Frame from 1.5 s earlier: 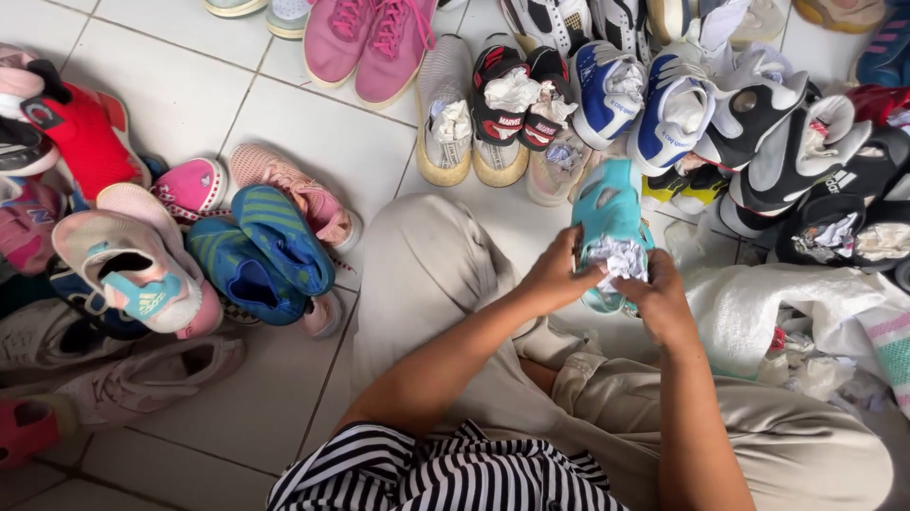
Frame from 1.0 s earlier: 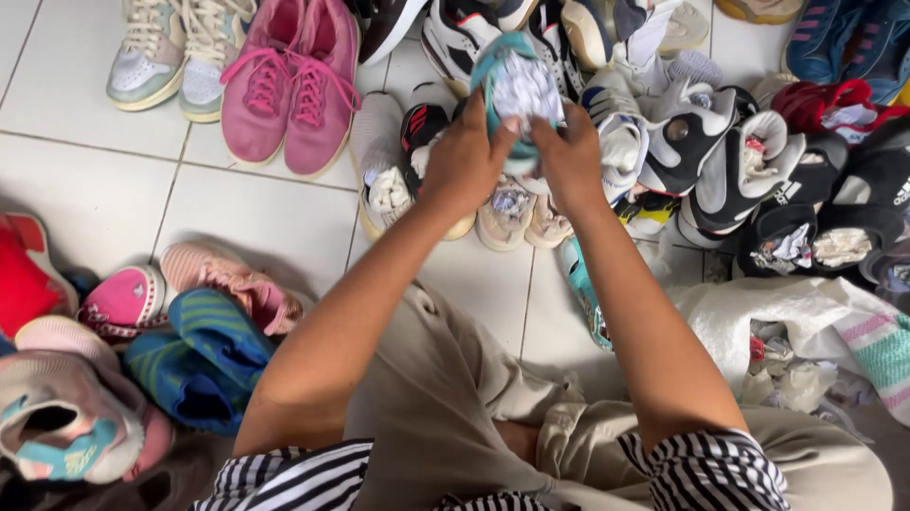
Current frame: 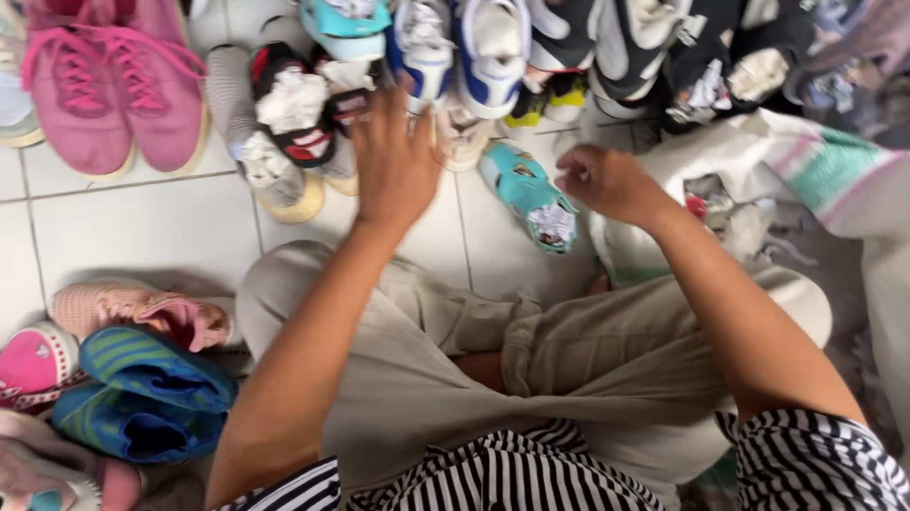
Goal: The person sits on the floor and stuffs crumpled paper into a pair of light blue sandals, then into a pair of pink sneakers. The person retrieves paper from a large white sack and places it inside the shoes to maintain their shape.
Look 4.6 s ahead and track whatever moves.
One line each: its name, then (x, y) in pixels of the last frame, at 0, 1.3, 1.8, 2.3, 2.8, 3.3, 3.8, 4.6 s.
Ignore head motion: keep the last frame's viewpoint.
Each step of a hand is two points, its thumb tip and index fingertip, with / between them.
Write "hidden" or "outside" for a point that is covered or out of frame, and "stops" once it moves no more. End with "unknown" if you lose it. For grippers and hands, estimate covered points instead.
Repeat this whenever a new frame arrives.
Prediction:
light blue sandal: (346, 24) (346, 24) (327, 4) outside (309, 14) stops
light blue sandal: (529, 196) (461, 143) outside outside outside stops
large pink lace-up sneaker: (74, 88) (74, 88) (74, 88) (74, 88) (74, 88) (74, 88) (74, 88) outside
large pink lace-up sneaker: (156, 85) (156, 85) (156, 85) (156, 85) (156, 85) (156, 85) (156, 85) (71, 66)
left hand: (440, 140)/(427, 106) (448, 183)/(420, 153) (368, 62)/(326, 27) (362, 44)/(317, 8) (277, 308)/(279, 300) (202, 398)/(148, 388) (82, 289)/(57, 287) (32, 201)/(55, 197)
right hand: (560, 182)/(562, 170) (474, 225)/(514, 141) outside (348, 10)/outside (382, 147)/(381, 103) (197, 353)/(186, 323) (177, 167)/(217, 163) (128, 153)/(153, 136)

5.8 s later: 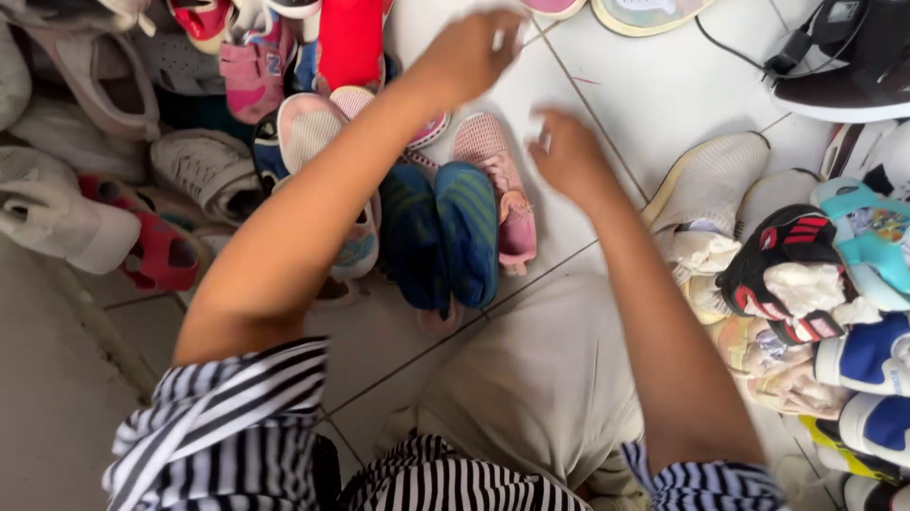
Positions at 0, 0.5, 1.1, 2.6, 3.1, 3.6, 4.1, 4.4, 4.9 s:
blue water shoe with green stripes: (411, 234) (415, 197) (418, 222) hidden (358, 326) stops
blue water shoe with green stripes: (466, 231) (466, 231) (466, 231) (525, 166) (504, 162) (498, 185) (516, 185) stops
pale mesh slip-on with blue heel tab: (324, 177) (324, 177) (324, 177) (409, 197) (332, 181) (339, 222) stops
left hand: (514, 40)/(530, 24) (444, 256)/(447, 224) (410, 252)/(417, 239) (423, 281)/(405, 259) (377, 256)/(349, 237) (272, 199)/(230, 168) (265, 207)/(263, 202) (263, 215)/(270, 211) (269, 222)/(276, 208)
right hand: (530, 141)/(532, 111) (546, 228)/(579, 202) (519, 251)/(526, 242) (497, 255)/(509, 249) (494, 257)/(500, 245) (442, 291)/(458, 271) (328, 231)/(331, 188) (365, 211)/(369, 184) (247, 95)/(231, 25)

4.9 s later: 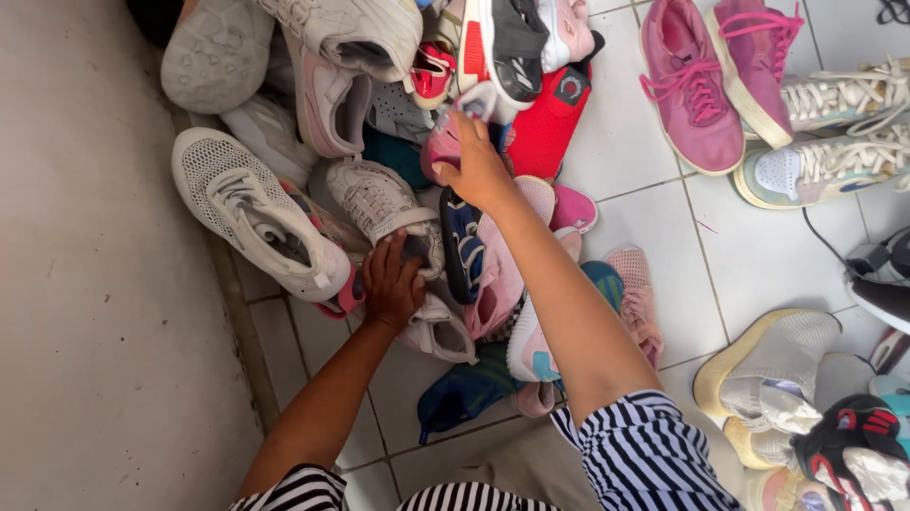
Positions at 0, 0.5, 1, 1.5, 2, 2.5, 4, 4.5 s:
small pink New Balance sneaker: (452, 135) (524, 238) (486, 260) (486, 260) (486, 260) (486, 260) (492, 200) outside
left hand: (421, 279)/(418, 263) (413, 280)/(414, 250) (416, 280)/(415, 258) (414, 275)/(415, 256) (415, 276)/(416, 258) (416, 279)/(416, 261) (512, 245)/(469, 213) outside
right hand: (437, 166)/(450, 110) (513, 267)/(523, 241) (517, 129)/(521, 99) (399, 26)/outside (429, 42)/(409, 6) (394, 2)/(408, 20) outside outside

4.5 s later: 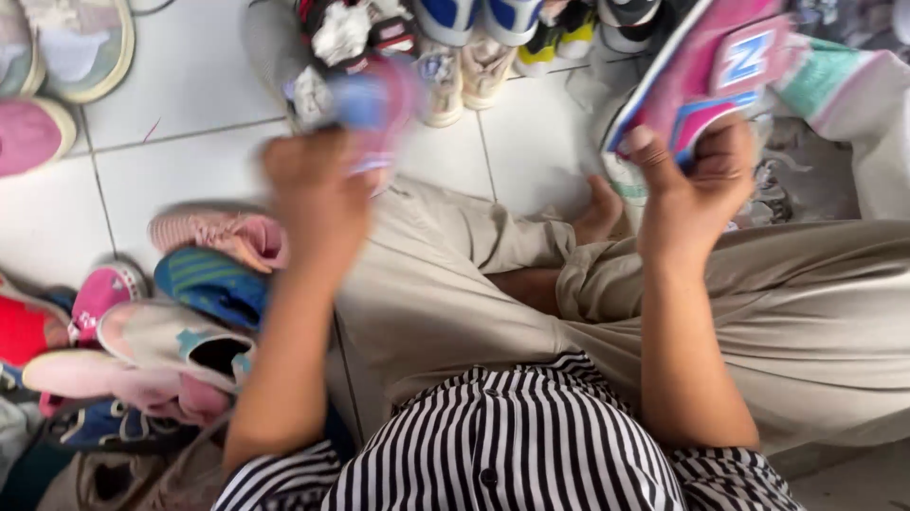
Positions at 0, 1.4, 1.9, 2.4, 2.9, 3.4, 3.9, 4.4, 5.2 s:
small pink New Balance sneaker: (373, 114) hidden (495, 162) (504, 158) (507, 158) (527, 145) (532, 153) (532, 153) (521, 151)
small pink New Balance sneaker: (704, 78) (529, 146) (543, 156) (544, 172) (547, 164) (556, 161) stops
left hand: (361, 174)/(366, 156) (482, 138)/(479, 139) (504, 164)/(467, 161) (504, 168)/(482, 153) (505, 170)/(486, 155) (542, 160)/(554, 134) (691, 161)/(700, 154) (660, 174)/(660, 172) (532, 185)/(534, 174)
right hand: (633, 128)/(681, 147) (505, 190)/(522, 158) (548, 174)/(543, 159) (550, 180)/(567, 165) (563, 171)/(570, 157) (750, 162)/(744, 151) (713, 126)/(730, 138) (709, 152)/(710, 130) (638, 146)/(643, 156)

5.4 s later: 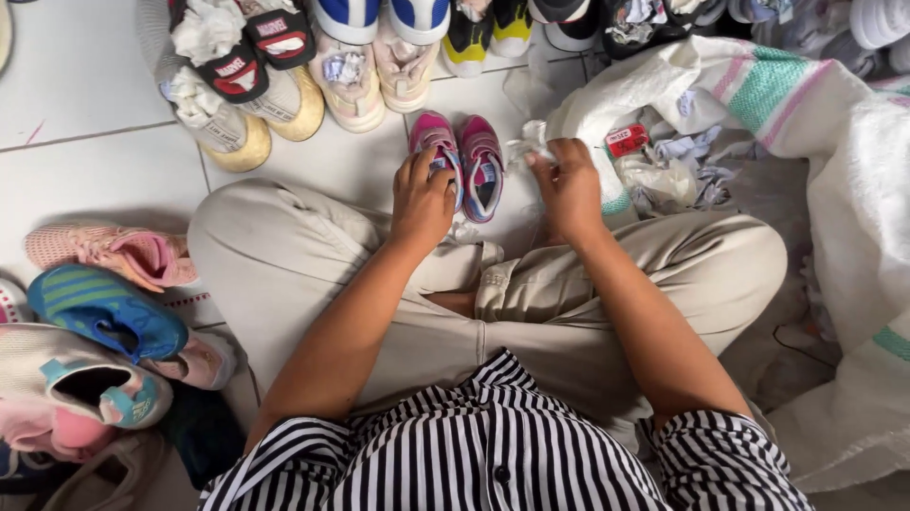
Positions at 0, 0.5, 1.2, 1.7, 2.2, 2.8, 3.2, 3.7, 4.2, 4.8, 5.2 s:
small crumpled paper wad: (533, 142) (485, 183) (483, 174) stops
thin white paper scrap: (529, 88) (529, 88) (529, 88) (517, 125) (503, 167) (497, 178) (489, 178) (477, 178) (485, 182) hidden hidden
left hand: (449, 187)/(449, 177) (468, 198)/(467, 183) (492, 209)/(478, 188) (493, 199)/(476, 184) (477, 163)/(481, 159) (481, 149)/(482, 159) (483, 148)/(483, 152) (460, 162)/(467, 164) (469, 164)/(471, 172) stops
right hand: (531, 155)/(547, 149) (499, 200)/(492, 189) (503, 160)/(511, 132) (501, 117)/(514, 122) (499, 171)/(504, 167) (493, 210)/(492, 198) (503, 213)/(489, 190) (482, 206)/(485, 186) (488, 197)/(497, 173) (477, 202)/(492, 204) (484, 185)/(490, 186)

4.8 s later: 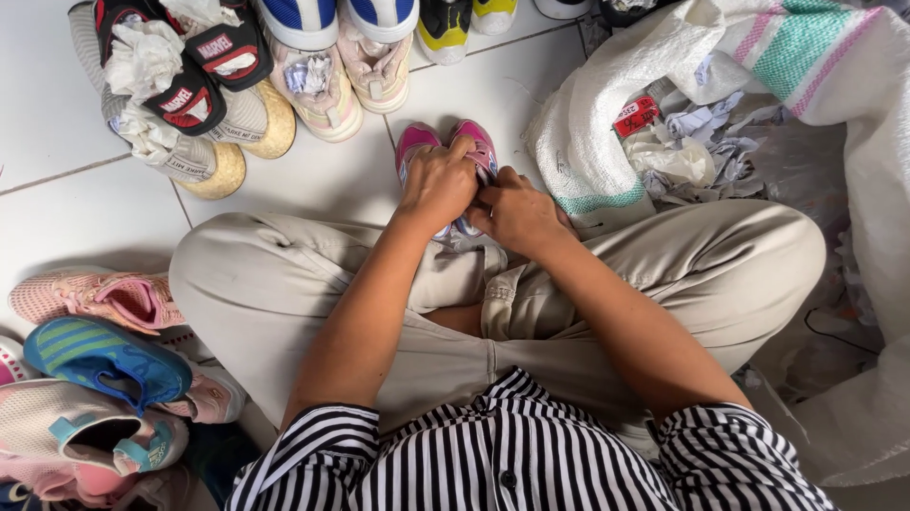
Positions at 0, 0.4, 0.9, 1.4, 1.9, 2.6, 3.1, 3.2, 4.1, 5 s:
large bunch of crumpled white paper: hidden hidden hidden hidden hidden hidden (666, 141) (680, 135) (424, 185) (404, 193)
left hand: (465, 171)/(462, 180) (462, 169)/(458, 181) (465, 208)/(464, 179) (464, 205)/(445, 134) (456, 184)/(456, 135) (612, 189)/(653, 129) (639, 164)/(663, 148) (664, 166)/(684, 155) (375, 182)/(386, 154) (369, 188)/(370, 152)
right hand: (472, 211)/(488, 210) (478, 190)/(484, 191) (487, 179)/(483, 178) (480, 170)/(477, 165) (558, 149)/(547, 139) (693, 120)/(686, 130) (679, 157)/(665, 135) (693, 146)/(685, 123) (437, 180)/(453, 168) (418, 231)/(420, 211)

